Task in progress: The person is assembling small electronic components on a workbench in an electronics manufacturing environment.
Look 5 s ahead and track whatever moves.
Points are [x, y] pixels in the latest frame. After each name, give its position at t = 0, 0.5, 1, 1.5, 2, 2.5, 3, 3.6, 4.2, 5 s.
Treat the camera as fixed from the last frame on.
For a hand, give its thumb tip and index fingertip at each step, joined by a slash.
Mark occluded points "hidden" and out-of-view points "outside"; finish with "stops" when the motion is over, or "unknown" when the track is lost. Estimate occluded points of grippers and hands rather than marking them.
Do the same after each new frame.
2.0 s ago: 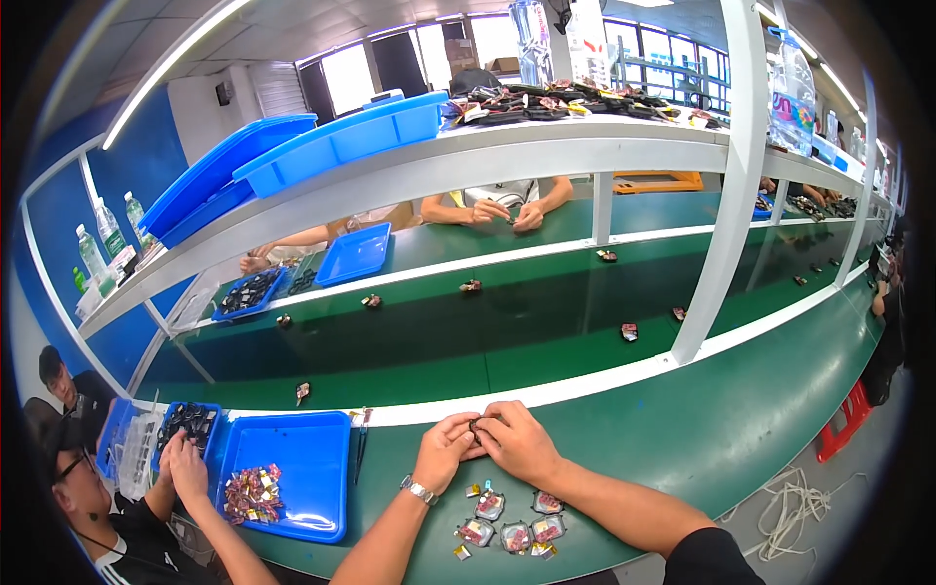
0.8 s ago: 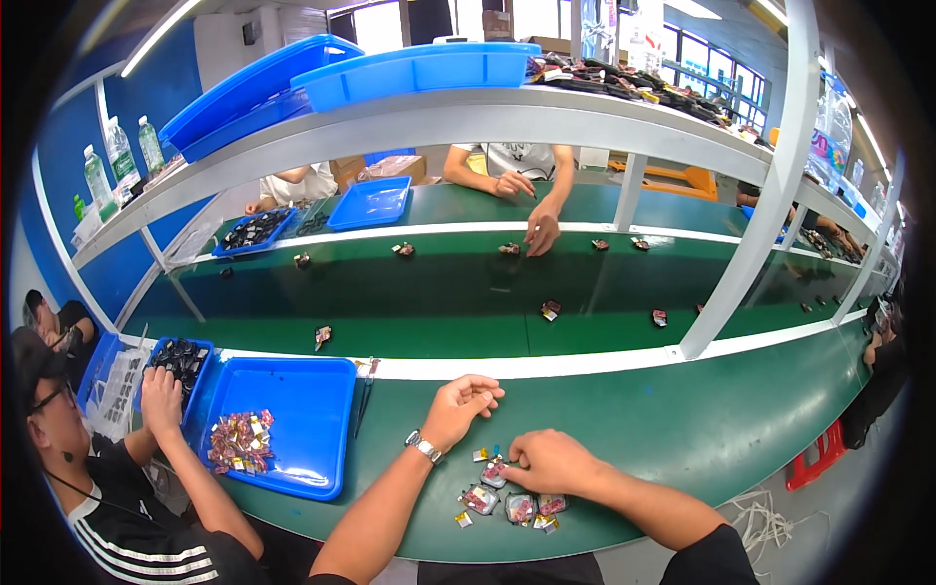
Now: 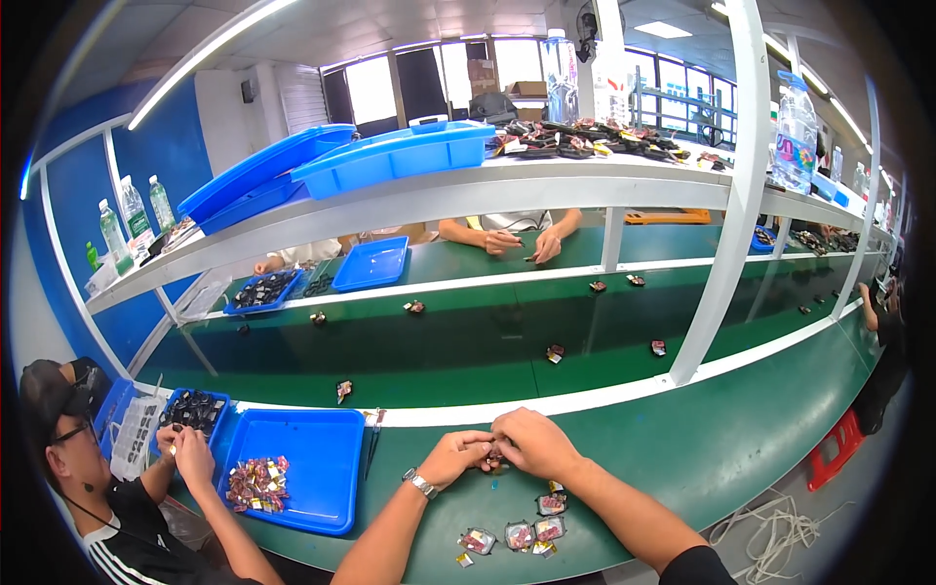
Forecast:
small black electronic module with battery: [491, 458] [493, 448] [496, 446] [498, 447] [500, 444] [502, 437] [504, 436] [498, 434] [507, 438] [506, 429]
left hand: [491, 450]/[500, 445] [488, 449]/[498, 431] [489, 451]/[497, 432] [490, 453]/[499, 435] [485, 444]/[496, 431] [485, 441]/[492, 428] [488, 443]/[494, 428] [487, 439]/[492, 425] [488, 441]/[495, 426] [489, 439]/[490, 420]

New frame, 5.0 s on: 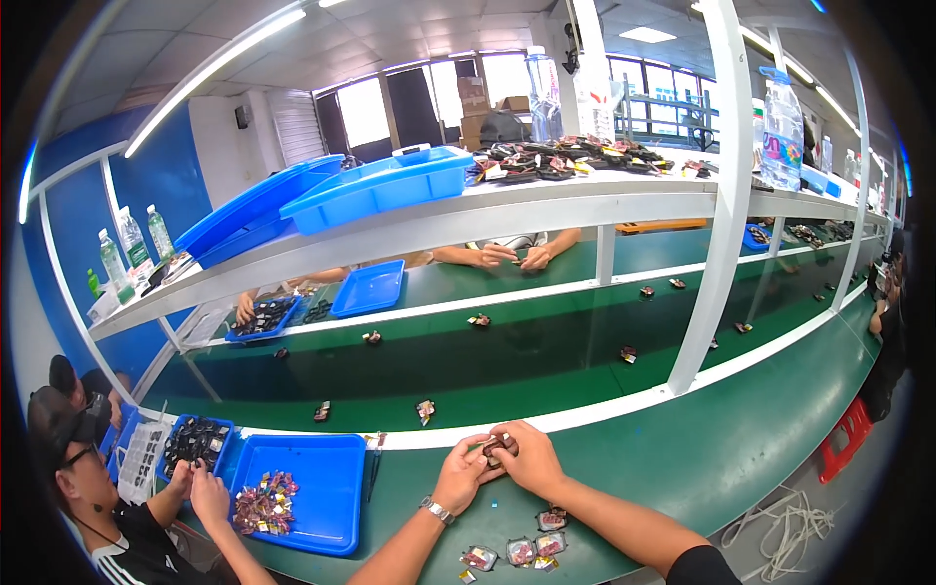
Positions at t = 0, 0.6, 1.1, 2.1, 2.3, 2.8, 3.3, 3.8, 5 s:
small black electronic module with battery: [499, 448] [610, 364] stops
small black electronic module with battery: [551, 519] [551, 519] [527, 515] [493, 460] [494, 469] [497, 468] [498, 466] [498, 461] [490, 452]
left hand: [489, 456]/[490, 437] [467, 449]/[472, 439] [504, 468]/[513, 458] [484, 455]/[491, 442] [485, 459]/[492, 444] [488, 462]/[498, 448] [491, 474]/[498, 452] [489, 465]/[494, 448] [485, 457]/[488, 444]
right hand: [499, 446]/[497, 437] [539, 398]/[548, 396] [537, 506]/[540, 500] [502, 467]/[499, 454] [502, 473]/[500, 460] [503, 475]/[498, 468] [503, 472]/[502, 467] [501, 471]/[499, 464] [498, 469]/[492, 457]

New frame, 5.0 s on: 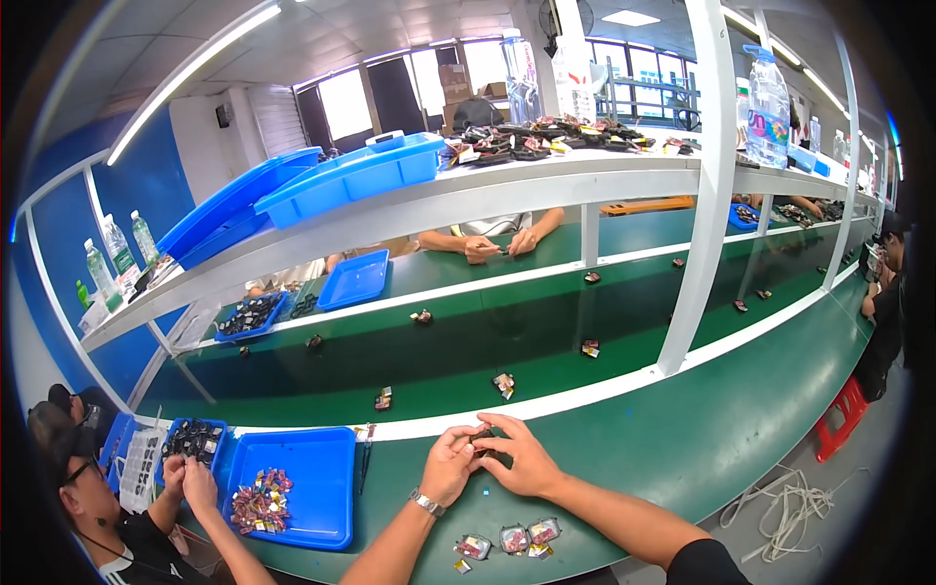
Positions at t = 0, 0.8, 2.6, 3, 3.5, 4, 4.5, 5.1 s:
small black electronic module with battery: [480, 442] [481, 442] [519, 373] stops
small black electronic module with battery: [503, 385] [503, 385] [503, 385] [561, 372] [492, 455] [484, 448] stops

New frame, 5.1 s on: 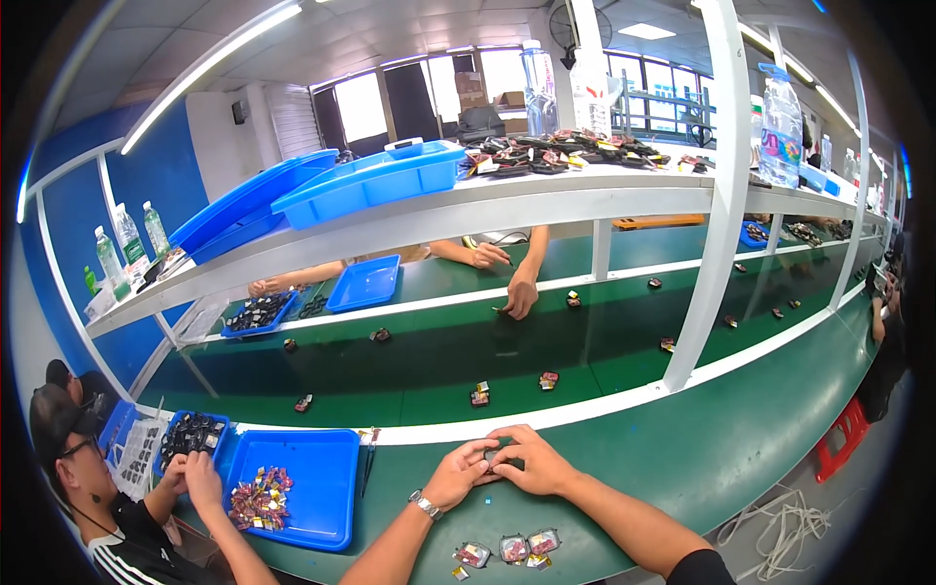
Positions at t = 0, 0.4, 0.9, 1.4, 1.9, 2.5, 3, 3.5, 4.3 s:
small black electronic module with battery: [490, 458] [494, 457] [494, 455] [496, 451] [499, 450] [495, 447] [500, 449] [505, 398] [519, 389]
small black electronic module with battery: [480, 395] [480, 395] [480, 395] [480, 395] [480, 395] [480, 395] [480, 395] [480, 395] [509, 419]
left hand: [489, 463]/[497, 444] [481, 457]/[493, 444] [482, 457]/[492, 445] [476, 457]/[485, 444] [477, 456]/[481, 445] [475, 455]/[483, 441] [478, 455]/[484, 443] [475, 395]/[476, 389] [454, 418]/[460, 415]
right hand: [499, 467]/[496, 464] [494, 466]/[492, 459] [494, 465]/[489, 458] [488, 464]/[481, 456] [489, 465]/[480, 455] [492, 461]/[492, 452] [491, 460]/[492, 452] [552, 405]/[559, 388] [520, 432]/[519, 402]

